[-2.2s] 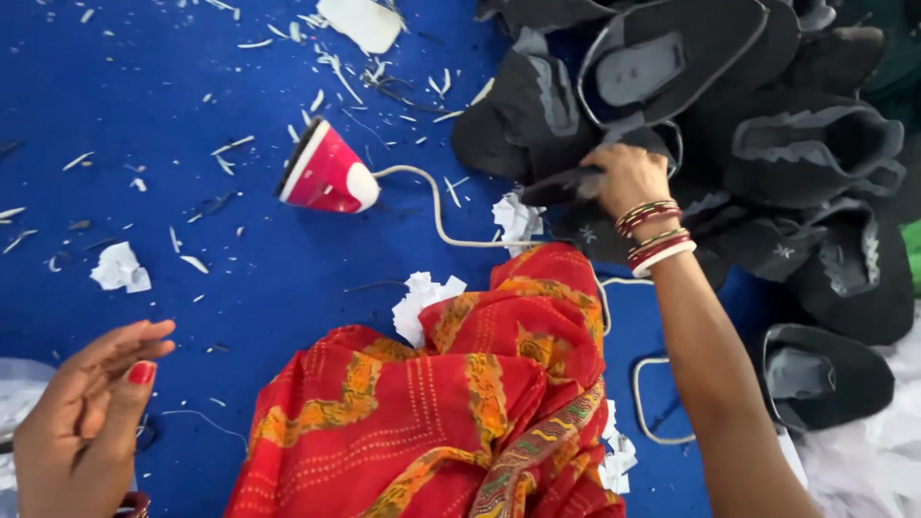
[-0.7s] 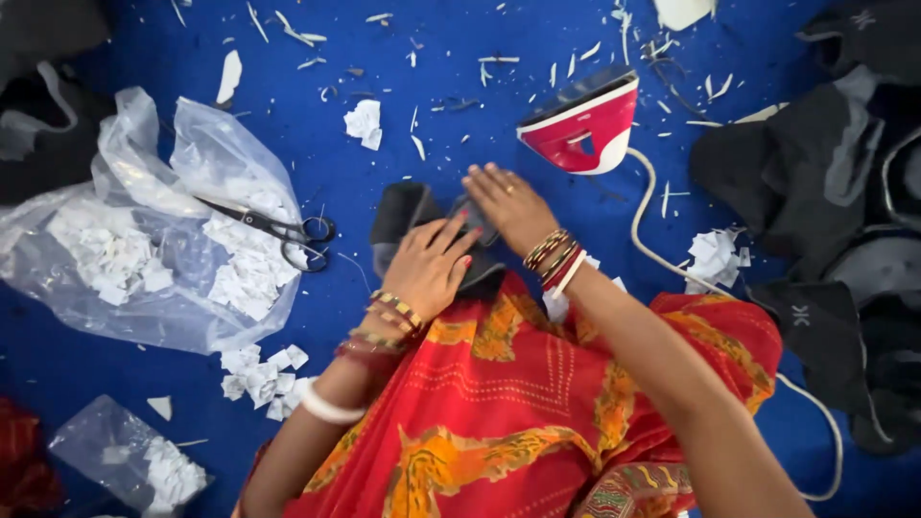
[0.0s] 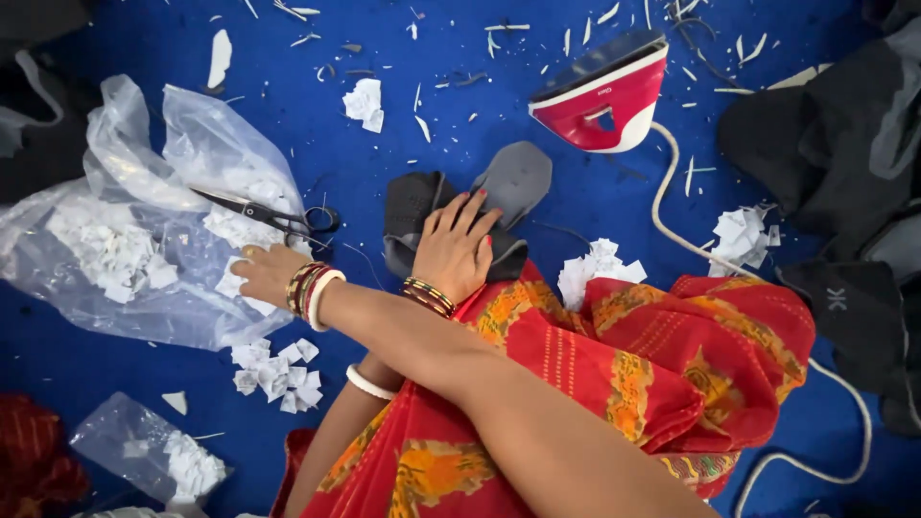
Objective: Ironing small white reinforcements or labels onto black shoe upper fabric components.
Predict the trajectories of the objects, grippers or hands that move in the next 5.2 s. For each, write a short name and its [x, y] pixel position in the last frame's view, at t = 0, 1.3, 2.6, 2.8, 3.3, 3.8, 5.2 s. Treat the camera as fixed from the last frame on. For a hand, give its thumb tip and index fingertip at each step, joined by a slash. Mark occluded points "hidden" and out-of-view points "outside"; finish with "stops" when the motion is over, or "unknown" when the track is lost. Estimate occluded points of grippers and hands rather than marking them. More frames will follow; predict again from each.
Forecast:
pink and white iron: [604, 101] [604, 101] [604, 101] [604, 101] [570, 128] [546, 116] [614, 78]
left hand: [486, 242]/[495, 214] [504, 244]/[503, 195] [512, 243]/[521, 178] [511, 240]/[520, 177] [509, 240]/[516, 177] [505, 241]/[503, 200] [506, 260]/[500, 190]
right hand: [259, 289]/[250, 289] [543, 176]/[536, 167] [532, 174]/[531, 160] [549, 186]/[560, 174] [556, 121]/[597, 107] [513, 120]/[551, 95] [686, 67]/[657, 58]

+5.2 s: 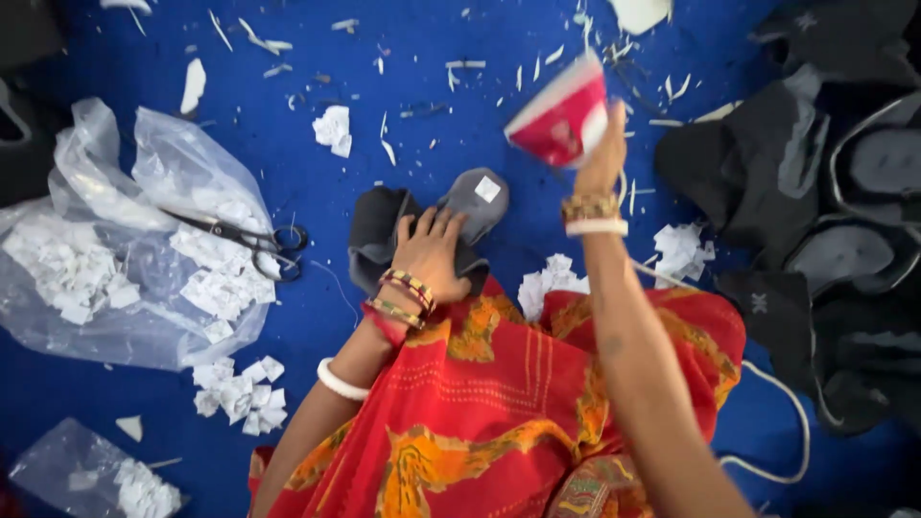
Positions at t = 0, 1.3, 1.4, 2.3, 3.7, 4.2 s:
pink and white iron: [561, 118] [574, 134] stops
black shoe upper: [881, 165] [881, 165] outside [427, 233] stops
small white label: hidden hidden hidden hidden [563, 265] [555, 238]
left hand: [470, 278]/[463, 215] [351, 233]/[340, 183] [363, 242]/[359, 202] [374, 240]/[392, 203] [462, 245]/[467, 210] [460, 247]/[463, 210]
right hand: [620, 110]/[596, 102] [849, 63]/[901, 45] [834, 151]/[879, 141] [454, 310]/[453, 235] [560, 273]/[567, 259] [558, 247]/[546, 228]

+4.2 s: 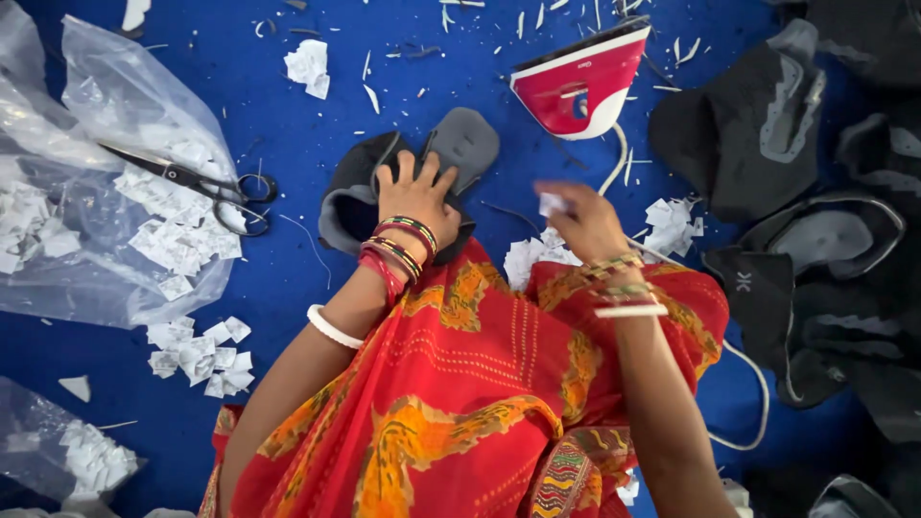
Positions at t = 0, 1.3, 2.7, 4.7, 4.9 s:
pink and white iron: [581, 86] [545, 76] [482, 148] [569, 91] [569, 91]
black shoe upper: [403, 190] [392, 202] [382, 203] hidden hidden
small white label: [551, 204] [466, 144] hidden hidden hidden
left hand: [446, 209]/[451, 168] [454, 210]/[461, 149] [429, 216]/[402, 158] [239, 168]/[203, 114] [270, 175]/[249, 120]
right hand: [554, 214]/[542, 193] [541, 87]/[561, 84] [449, 143]/[483, 124] unknown

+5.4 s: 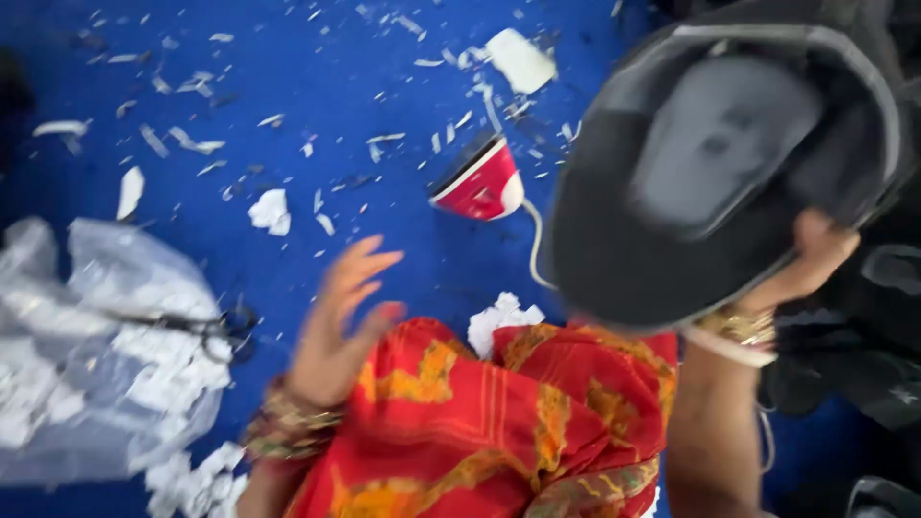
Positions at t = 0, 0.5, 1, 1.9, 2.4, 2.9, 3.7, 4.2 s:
pink and white iron: [481, 181] [481, 181] [481, 181] [481, 181] [481, 181] [497, 180] [416, 195] [412, 218]
black shoe upper: [727, 165] [377, 283] [375, 297] [375, 292] [371, 294] [376, 292] [365, 290] [366, 299]
small white label: hidden hidden hidden [515, 289] [411, 239] [413, 237] [413, 237] hidden
left hand: [389, 313]/[372, 248] [336, 335]/[325, 281] [408, 331]/[405, 290] [420, 294]/[422, 261] [420, 296]/[415, 245] [426, 293]/[413, 245] [411, 293]/[402, 266] [431, 313]/[356, 245]
right hand: [778, 220]/[811, 181] [445, 275]/[439, 247] [433, 258]/[436, 237] [526, 281]/[514, 272] [422, 240]/[423, 226] [505, 213]/[539, 197] [389, 196]/[421, 177] [385, 217]/[413, 200]

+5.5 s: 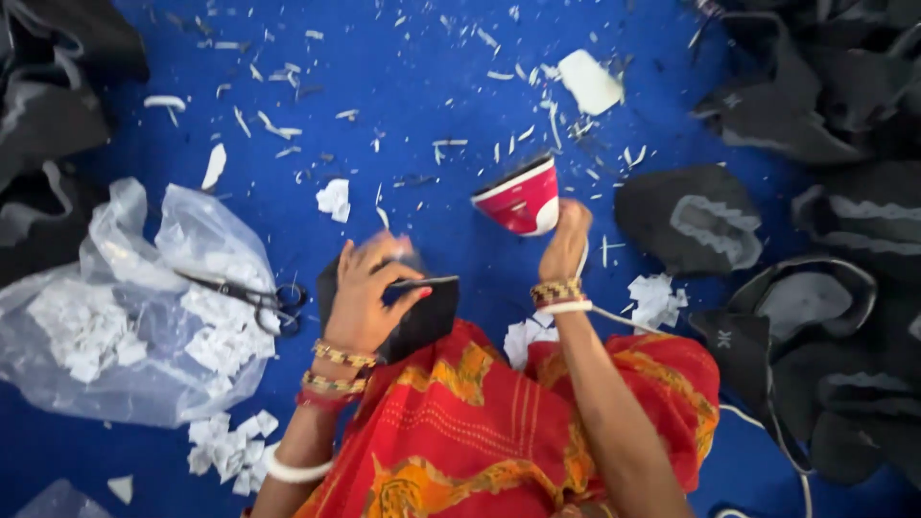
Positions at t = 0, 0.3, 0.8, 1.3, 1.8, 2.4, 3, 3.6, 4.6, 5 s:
black shoe upper: [691, 220] [691, 220] [691, 220] [698, 221] [513, 354] [382, 356] [446, 335] [428, 295] [415, 296] [414, 300]
small white label: hidden hidden hidden hidden hidden hidden hidden [542, 313] [460, 245] [453, 243]
left hand: [426, 301]/[416, 277] [425, 337]/[413, 313] [352, 309]/[339, 257] [381, 308]/[385, 275] [456, 337]/[451, 270] [394, 286]/[364, 219] [466, 302]/[452, 283] [457, 283]/[446, 262] [457, 286]/[444, 257] [459, 286]/[451, 245]
right hand: [573, 215]/[555, 221] [452, 351]/[468, 300] [539, 74]/[542, 66] [691, 268]/[726, 227] [559, 311]/[542, 287] [401, 359]/[369, 347] [440, 329]/[429, 305] [547, 317]/[545, 305] [463, 247]/[457, 237] [461, 237]/[457, 235]

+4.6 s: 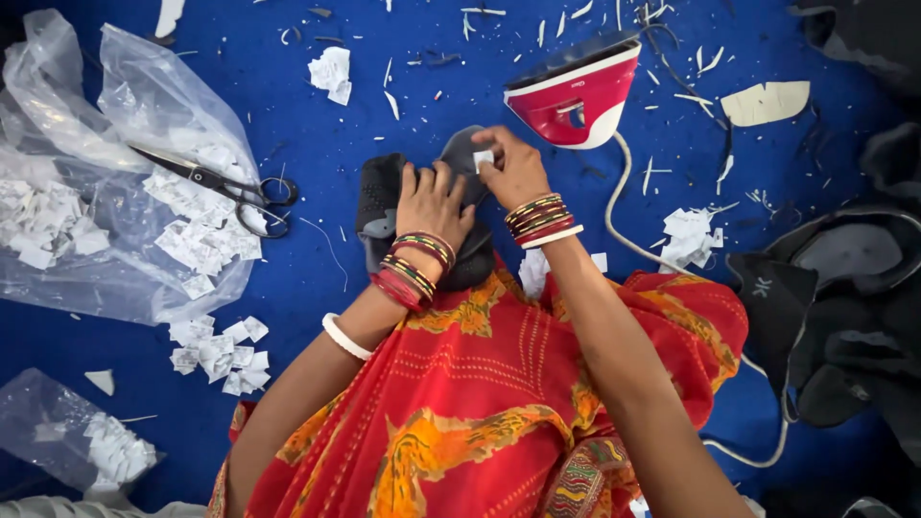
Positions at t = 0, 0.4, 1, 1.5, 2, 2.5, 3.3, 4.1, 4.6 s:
pink and white iron: [576, 98] [576, 98] [571, 101] [515, 140] [494, 111] [469, 123] [556, 69] [606, 129] [606, 129]
black shoe upper: [424, 216] [423, 221] [426, 220] [423, 220] [417, 215] [415, 215] [426, 211] [505, 285] hidden
left hand: [473, 207]/[459, 171] [475, 208]/[469, 158] [472, 207]/[471, 156] [471, 206]/[467, 156] [469, 212]/[456, 191] [468, 223]/[453, 190] [480, 253]/[462, 188] [335, 214]/[257, 103] [373, 219]/[386, 180]
right hand: [483, 161]/[477, 148] [480, 149]/[476, 145] [564, 141]/[603, 121] [476, 141]/[514, 117] [458, 116]/[493, 99] [438, 123]/[473, 104] [601, 83]/[584, 75] [460, 184]/[469, 163] unknown

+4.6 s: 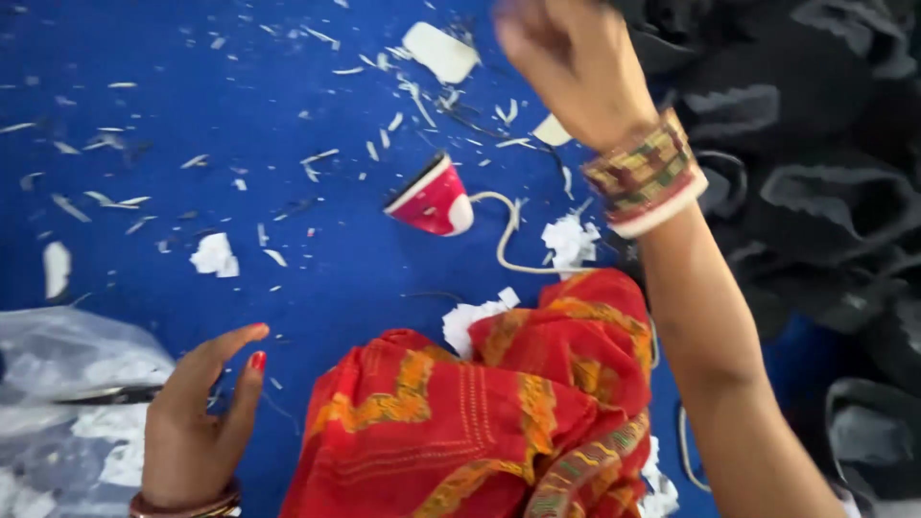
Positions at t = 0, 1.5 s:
black shoe upper: [832, 204] [479, 323]
left hand: [256, 360]/[252, 326] [403, 429]/[369, 363]

